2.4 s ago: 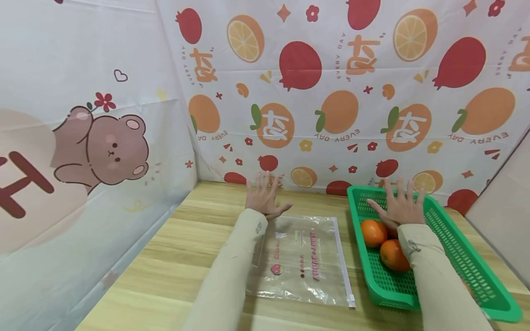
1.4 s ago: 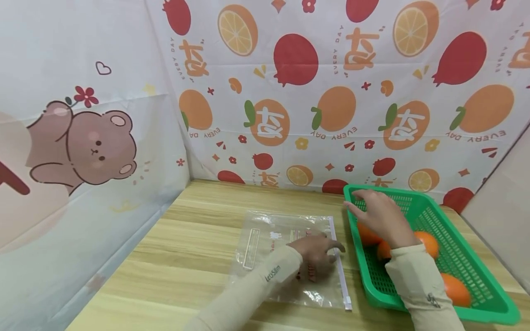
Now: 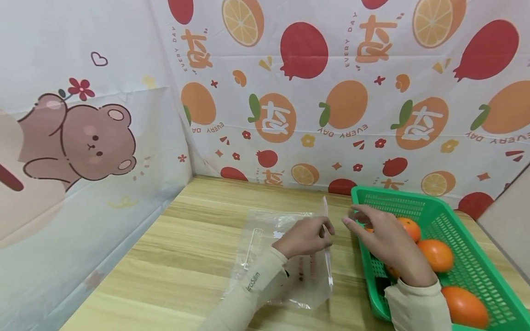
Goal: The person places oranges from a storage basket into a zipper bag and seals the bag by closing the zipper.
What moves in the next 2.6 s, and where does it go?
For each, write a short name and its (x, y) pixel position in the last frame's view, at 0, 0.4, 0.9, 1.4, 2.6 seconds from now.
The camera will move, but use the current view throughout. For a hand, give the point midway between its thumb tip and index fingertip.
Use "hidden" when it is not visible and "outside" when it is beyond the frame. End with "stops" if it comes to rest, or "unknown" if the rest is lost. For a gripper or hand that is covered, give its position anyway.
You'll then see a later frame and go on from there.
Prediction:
clear plastic zipper bag: (286, 257) (289, 249) (293, 249) (296, 247) (294, 241)
left hand: (318, 239) (314, 217) (314, 208) (315, 214) (279, 217)
right hand: (333, 212) (317, 219) (311, 215) (313, 215) (329, 219)

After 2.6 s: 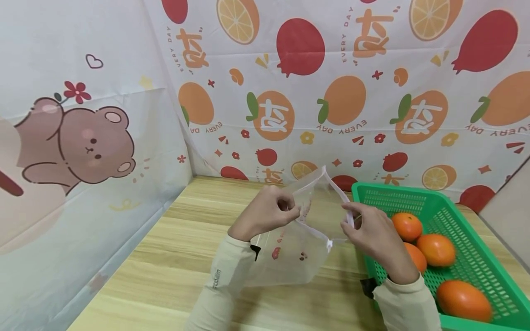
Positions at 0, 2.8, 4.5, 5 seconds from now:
clear plastic zipper bag: (294, 239) (282, 248) (300, 244) (300, 245)
orange: (436, 250) (427, 218) hidden hidden
left hand: (279, 216) (297, 221) (302, 214) (302, 214)
right hand: (329, 216) (398, 215) unknown

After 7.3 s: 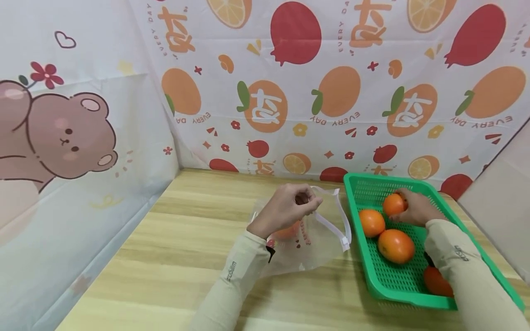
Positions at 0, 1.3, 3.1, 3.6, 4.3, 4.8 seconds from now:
orange: (396, 205) (330, 210) hidden hidden (275, 251) (275, 251)
right hand: (379, 206) (323, 201) unknown

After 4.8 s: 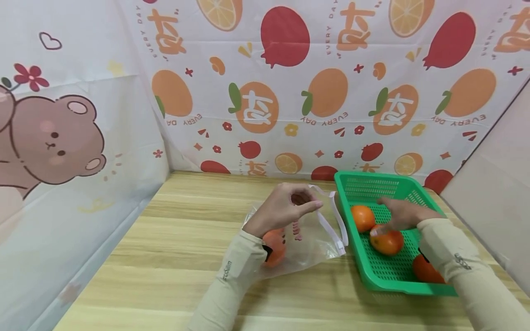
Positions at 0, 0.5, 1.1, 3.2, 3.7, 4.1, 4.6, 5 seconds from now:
orange: (387, 239) (386, 239) (375, 209) hidden hidden (291, 237) stops
right hand: (361, 218) (366, 238) (359, 206) unknown

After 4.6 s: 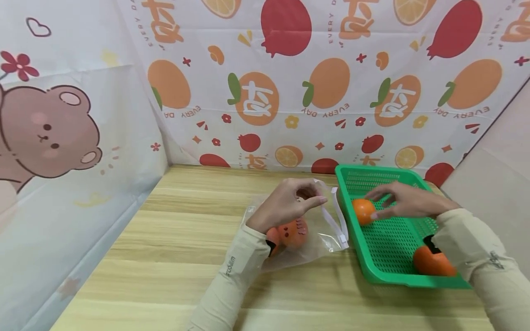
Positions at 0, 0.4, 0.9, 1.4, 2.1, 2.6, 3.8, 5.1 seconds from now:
orange: (434, 262) (434, 262) (435, 259) (402, 235) (350, 198) (327, 206) (315, 225) (307, 239)
right hand: (354, 211) (397, 242) (410, 256) unknown

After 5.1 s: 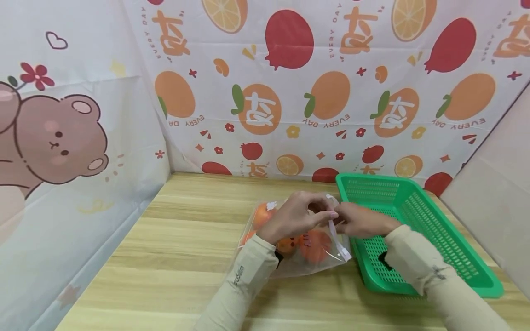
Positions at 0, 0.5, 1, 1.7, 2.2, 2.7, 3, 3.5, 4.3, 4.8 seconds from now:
orange: (366, 221) (366, 221) (366, 220) (353, 227) (341, 213) (329, 213) (321, 219) (316, 224) stops
left hand: (323, 218) (322, 219) (321, 218) (322, 215) (325, 214) (326, 215) (326, 215) (325, 217) (321, 210) (308, 194)
right hand: (316, 227) (348, 217) (352, 222) (343, 222) (326, 218) (318, 215) (315, 216) (311, 220) (316, 217) (314, 228)

